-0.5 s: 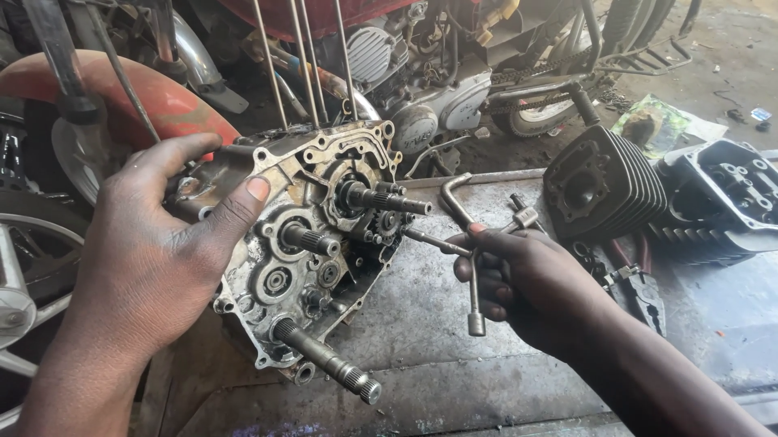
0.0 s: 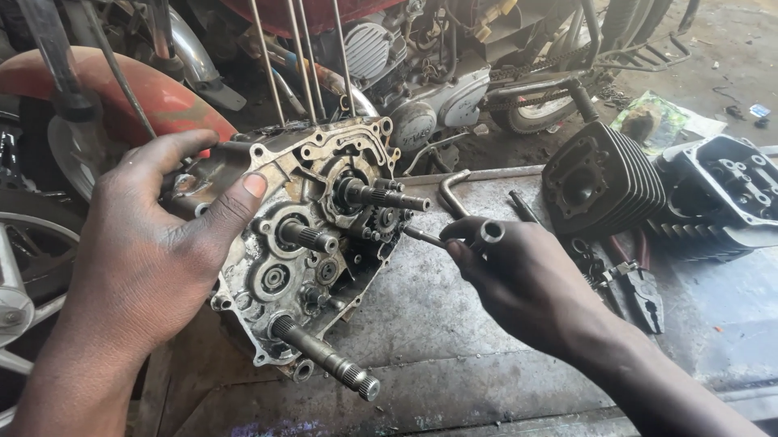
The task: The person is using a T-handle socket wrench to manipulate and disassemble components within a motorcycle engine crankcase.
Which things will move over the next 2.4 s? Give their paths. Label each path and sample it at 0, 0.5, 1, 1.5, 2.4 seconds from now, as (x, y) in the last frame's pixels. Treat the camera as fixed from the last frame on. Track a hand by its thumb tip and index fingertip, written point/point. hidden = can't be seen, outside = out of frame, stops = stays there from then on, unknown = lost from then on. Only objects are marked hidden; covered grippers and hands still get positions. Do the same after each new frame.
right hand: (452, 247)/(443, 248) (463, 223)/(445, 244) (450, 253)/(438, 240) (469, 231)/(445, 246) (472, 232)/(462, 231)

